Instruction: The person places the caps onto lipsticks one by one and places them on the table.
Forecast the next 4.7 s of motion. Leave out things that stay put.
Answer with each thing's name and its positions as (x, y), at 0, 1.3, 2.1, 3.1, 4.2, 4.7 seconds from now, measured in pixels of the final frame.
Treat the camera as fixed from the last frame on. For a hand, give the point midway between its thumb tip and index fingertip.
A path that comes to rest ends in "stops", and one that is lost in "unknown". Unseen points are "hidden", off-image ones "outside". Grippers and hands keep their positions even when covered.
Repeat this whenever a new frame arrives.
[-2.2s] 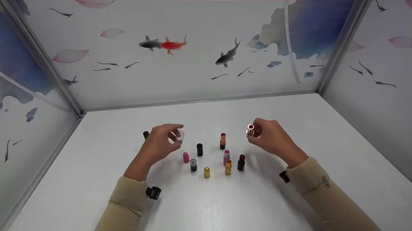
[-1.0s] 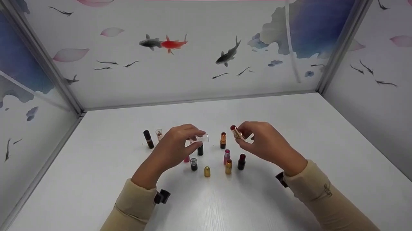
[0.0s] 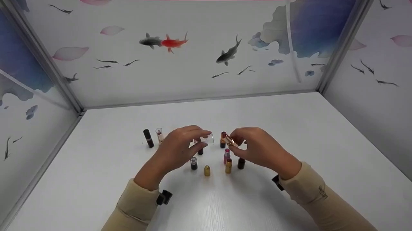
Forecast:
rose-gold lipstick: (230, 141) (226, 147) (226, 148) (225, 148) (218, 147) (218, 147)
left hand: (212, 141) (215, 147) (215, 145) (213, 143) (217, 149) (217, 149)
right hand: (233, 147) (230, 153) (229, 155) (228, 154) (224, 151) (224, 151)

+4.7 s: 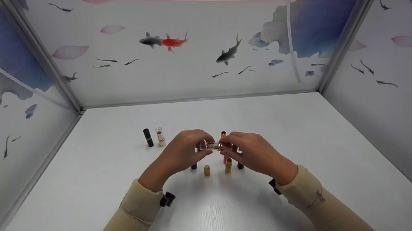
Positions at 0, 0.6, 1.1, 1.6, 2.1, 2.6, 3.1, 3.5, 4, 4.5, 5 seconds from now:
clear lipstick cap: (209, 146) (209, 146) (210, 145) (212, 145) (211, 136) (197, 126) (175, 126) (168, 132) stops
rose-gold lipstick: (218, 146) (217, 147) (218, 146) (219, 145) (220, 138) (208, 127) (182, 130) (172, 139) stops
left hand: (217, 149) (218, 149) (220, 149) (222, 147) (219, 139) (200, 127) (181, 126) (175, 132) stops
right hand: (224, 151) (224, 151) (224, 149) (225, 148) (227, 142) (238, 131) (240, 128) (240, 130) (238, 136) (236, 140) unknown

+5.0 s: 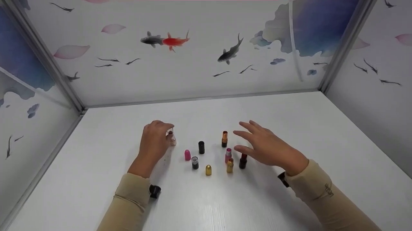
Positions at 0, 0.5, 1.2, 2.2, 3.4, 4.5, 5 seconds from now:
pink lipstick cap: (187, 155) (187, 155) (187, 155) (187, 155) (187, 156) (187, 156) (192, 146)
pink lipstick: (229, 155) (229, 155) (229, 155) (229, 155) (228, 155) (234, 136) (230, 139)
left hand: (177, 132) (178, 132) (194, 153) (192, 156) (193, 156) (193, 156) (198, 147)

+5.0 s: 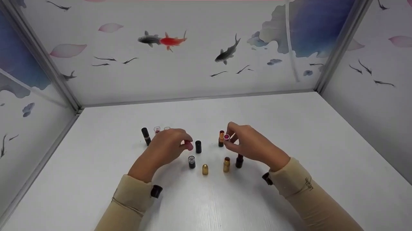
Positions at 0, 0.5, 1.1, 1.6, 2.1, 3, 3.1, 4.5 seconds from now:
pink lipstick cap: (189, 146) (199, 141) (203, 138) (205, 137) (207, 139) (209, 143) (209, 144) (208, 139)
pink lipstick: (227, 138) (224, 140) (222, 143) (222, 143) (219, 145) (218, 145) (218, 146) (220, 141)
left hand: (195, 147) (204, 142) (208, 141) (209, 140) (211, 141) (214, 145) (215, 145) (213, 141)
right hand: (228, 143) (226, 144) (223, 146) (222, 147) (221, 149) (217, 148) (216, 148) (216, 144)

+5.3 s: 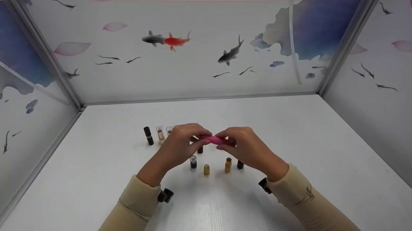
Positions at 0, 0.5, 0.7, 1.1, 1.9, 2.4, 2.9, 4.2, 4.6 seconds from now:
pink lipstick cap: (210, 139) (211, 140) (210, 140) (209, 138) (203, 134) (197, 129) (193, 128) (187, 132) (183, 133)
pink lipstick: (221, 141) (222, 142) (222, 143) (221, 141) (216, 137) (210, 133) (205, 131) (196, 137) (190, 138)
left hand: (215, 141) (216, 141) (216, 142) (214, 139) (208, 134) (202, 130) (198, 128) (193, 134) (190, 134)
right hand: (218, 145) (218, 146) (218, 146) (217, 145) (222, 141) (229, 131) (233, 129) (239, 126) (239, 127)

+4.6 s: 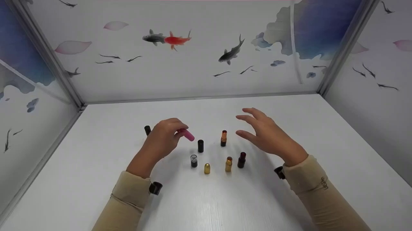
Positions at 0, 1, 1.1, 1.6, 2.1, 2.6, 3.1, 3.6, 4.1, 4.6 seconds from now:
pink lipstick: (191, 137) (183, 139) (183, 140) (182, 141) (183, 141) (183, 141) hidden hidden hidden hidden
left hand: (190, 133) (184, 137) (185, 138) (185, 139) (186, 136) (192, 134) (201, 160) stops

